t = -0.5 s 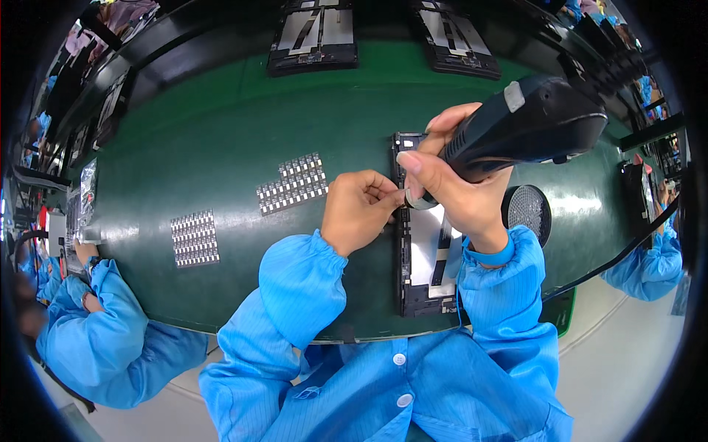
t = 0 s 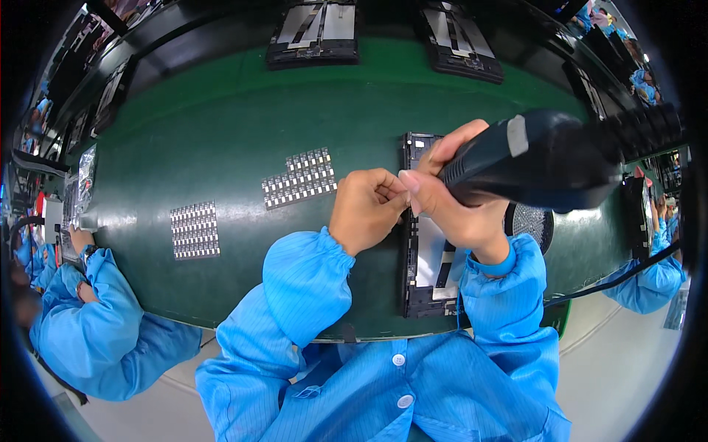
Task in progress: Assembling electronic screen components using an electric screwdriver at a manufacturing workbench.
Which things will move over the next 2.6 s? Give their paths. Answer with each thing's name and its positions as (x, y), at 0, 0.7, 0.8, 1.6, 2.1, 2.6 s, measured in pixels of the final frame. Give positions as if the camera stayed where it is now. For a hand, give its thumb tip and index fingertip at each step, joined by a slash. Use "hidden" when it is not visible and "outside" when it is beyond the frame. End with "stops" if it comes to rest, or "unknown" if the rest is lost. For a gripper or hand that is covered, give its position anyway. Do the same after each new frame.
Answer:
black electric screwdriver: (522, 164) (621, 193) (626, 201) (606, 187) (604, 187) (627, 188)
stepped panel of small circuit boards: (301, 180) (303, 180) (304, 175) (312, 189) (363, 187) (363, 187)
left hand: (406, 197)/(402, 198) (298, 184)/(282, 170) (300, 188)/(282, 170) (282, 183)/(277, 178) (363, 226)/(362, 225) (428, 253)/(431, 245)
right hand: (406, 177)/(438, 153) (571, 182)/(596, 144) (587, 182)/(604, 151) (571, 171)/(580, 171) (569, 170)/(578, 171) (581, 176)/(601, 163)

